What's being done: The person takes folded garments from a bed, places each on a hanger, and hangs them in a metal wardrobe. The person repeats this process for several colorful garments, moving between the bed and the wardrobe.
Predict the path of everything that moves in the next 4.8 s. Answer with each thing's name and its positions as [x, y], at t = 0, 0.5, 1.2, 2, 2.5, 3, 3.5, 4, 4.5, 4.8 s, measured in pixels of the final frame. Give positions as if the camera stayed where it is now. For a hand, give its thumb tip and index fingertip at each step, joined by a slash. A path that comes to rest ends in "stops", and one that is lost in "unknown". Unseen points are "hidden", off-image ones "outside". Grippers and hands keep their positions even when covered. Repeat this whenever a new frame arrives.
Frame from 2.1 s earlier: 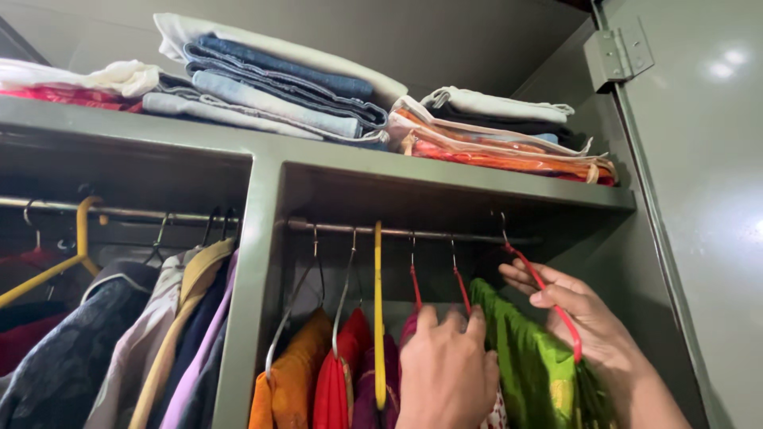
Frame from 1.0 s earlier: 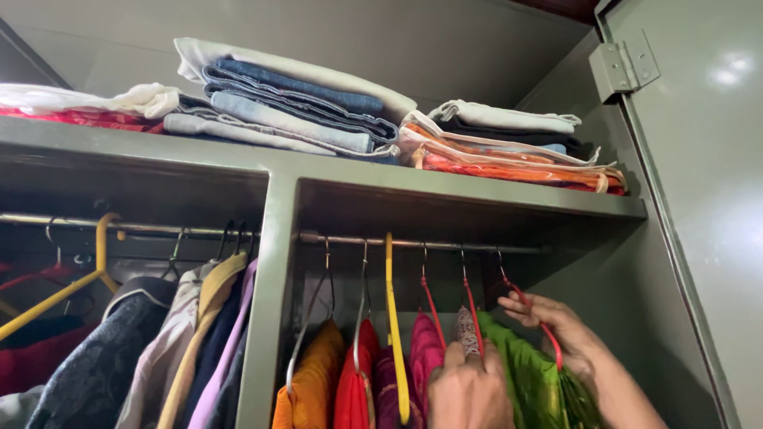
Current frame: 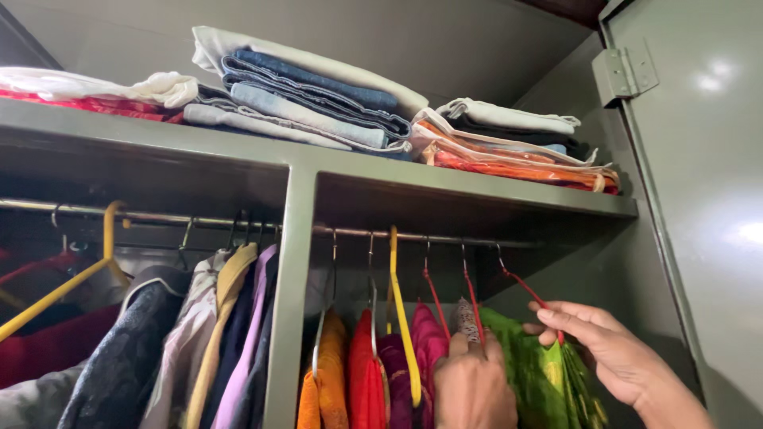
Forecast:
lime green saree on red hanger: [542, 379] [546, 386] outside hidden hidden hidden hidden hidden hidden hidden
left hand: [497, 385]/[482, 334] [513, 394]/[495, 346] outside/[516, 355] outside unknown
right hand: [546, 313]/[532, 316] [559, 328]/[554, 318] [571, 344]/[566, 336] outside unknown

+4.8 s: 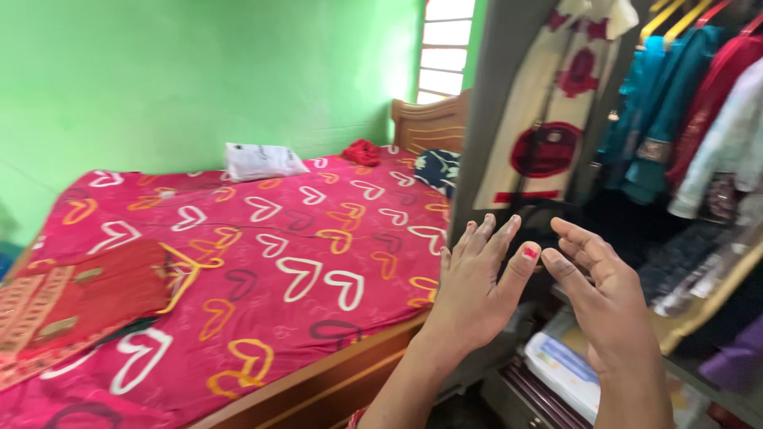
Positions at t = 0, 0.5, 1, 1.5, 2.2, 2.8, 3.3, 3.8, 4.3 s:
red saree on yellow hanger: [86, 304] [86, 304] [86, 304] [86, 304] [86, 304] [86, 304] [110, 310] [77, 281] [64, 269]
left hand: [531, 253]/[513, 218] [290, 246]/[299, 211] [125, 246]/[149, 219] [123, 210]/[133, 200] [125, 220]/[129, 221] [142, 259]/[146, 262] [133, 268]/[137, 273] [131, 273]/[130, 278] [117, 257]/[101, 257]
right hand: [551, 256]/[558, 225] [321, 247]/[333, 220] [170, 240]/[190, 216] [149, 204]/[162, 192] [162, 215]/[167, 215] [199, 275]/[209, 276] [212, 294]/[221, 293] [155, 255]/[153, 260] [134, 225]/[129, 227]

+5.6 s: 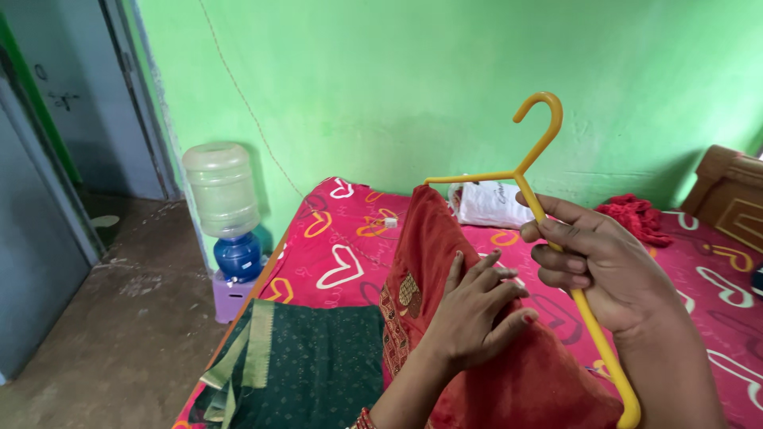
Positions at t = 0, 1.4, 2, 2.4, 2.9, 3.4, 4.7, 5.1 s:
left hand: [533, 316]/[523, 291] outside unknown
right hand: [551, 222]/[525, 203] outside unknown

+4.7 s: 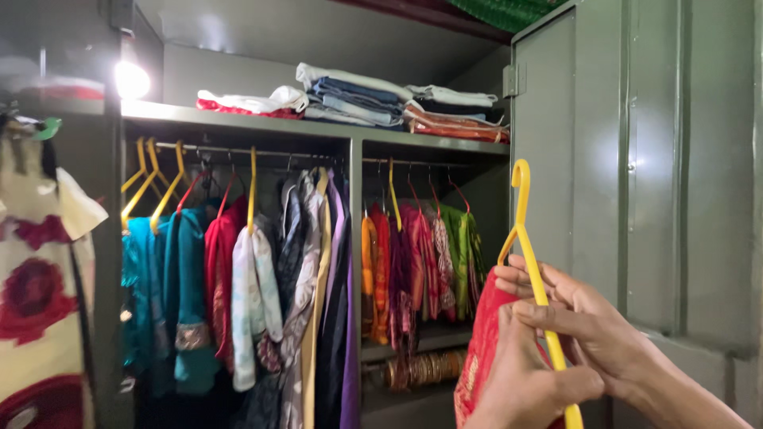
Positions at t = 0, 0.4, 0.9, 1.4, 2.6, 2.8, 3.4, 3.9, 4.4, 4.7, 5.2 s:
lime green saree on red hanger: [463, 260] [463, 260] [463, 260] [463, 260] [424, 230] [423, 225] [431, 228] [424, 227] [418, 196] [413, 192] [412, 194]
red saree on yellow hanger: [501, 357] [503, 310] [480, 274] [476, 257] [476, 231] [470, 235] [458, 229] [447, 224] [443, 229] [430, 220] [435, 224]
left hand: [595, 378]/[553, 298] [568, 295]/[540, 262] [522, 258]/[503, 231] [467, 218]/[470, 223] [443, 253]/[440, 239] [448, 239]/[444, 228] [430, 209]/[430, 197] [422, 211]/[421, 202] [422, 215]/[422, 203] [415, 213]/[416, 199] [416, 218]/[416, 200]
right hand: [521, 304]/[510, 265] [527, 266]/[512, 240] [507, 244]/[495, 224] [494, 229]/[488, 212] [488, 191]/[481, 177] [467, 194]/[460, 185] [458, 202]/[451, 190] [443, 189]/[436, 180] [437, 193]/[433, 182] [426, 192]/[424, 179] [431, 187]/[428, 183]

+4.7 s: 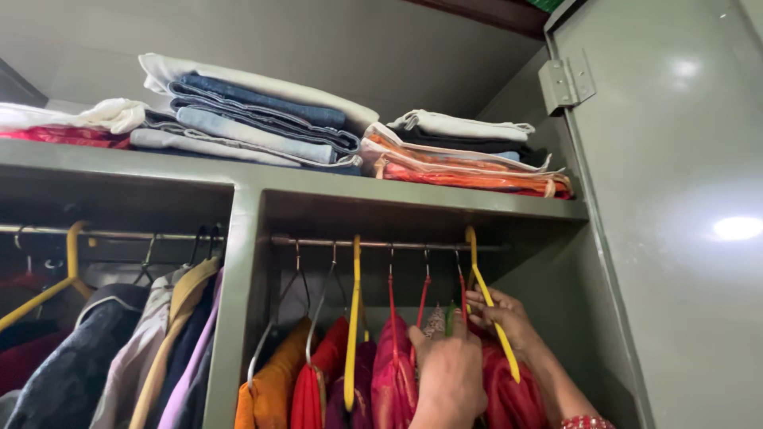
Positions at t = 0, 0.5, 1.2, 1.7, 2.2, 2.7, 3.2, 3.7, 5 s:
lime green saree on red hanger: [452, 322] [449, 329] [472, 342] [466, 357] [485, 386] outside outside outside hidden
red saree on yellow hanger: [507, 387] [522, 399] outside outside outside outside outside outside hidden
left hand: [464, 386]/[462, 342] [469, 404]/[463, 344] outside/[503, 362] outside/[484, 391] outside/[506, 393] outside/[522, 409] unknown
right hand: [485, 315]/[476, 285] [496, 303]/[486, 295] [545, 332]/[525, 330] [550, 345]/[530, 339] [560, 351]/[542, 336] [590, 407]/[591, 359] outside unknown

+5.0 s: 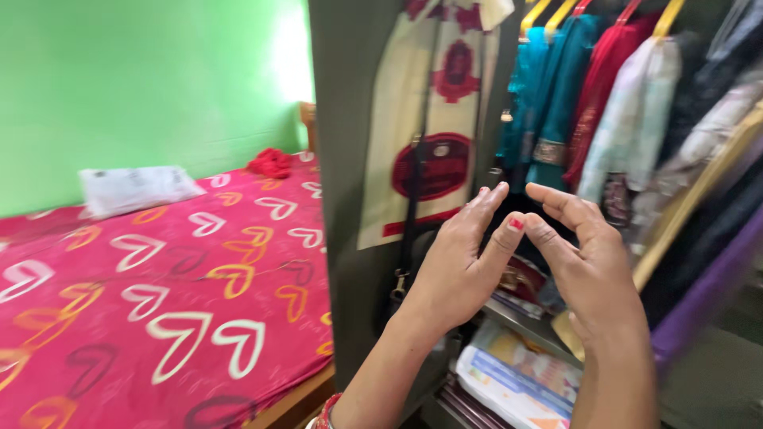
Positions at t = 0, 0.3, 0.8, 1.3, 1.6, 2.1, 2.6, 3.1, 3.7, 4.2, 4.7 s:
left hand: [518, 224]/[501, 186] [459, 250]/[430, 205] [186, 321]/[181, 261] outside outside outside outside outside outside outside outside
right hand: [528, 222]/[533, 192] [459, 241]/[453, 210] [209, 296]/[209, 254] outside outside outside outside [25, 386]/[44, 387] [10, 380]/[3, 382] outside outside

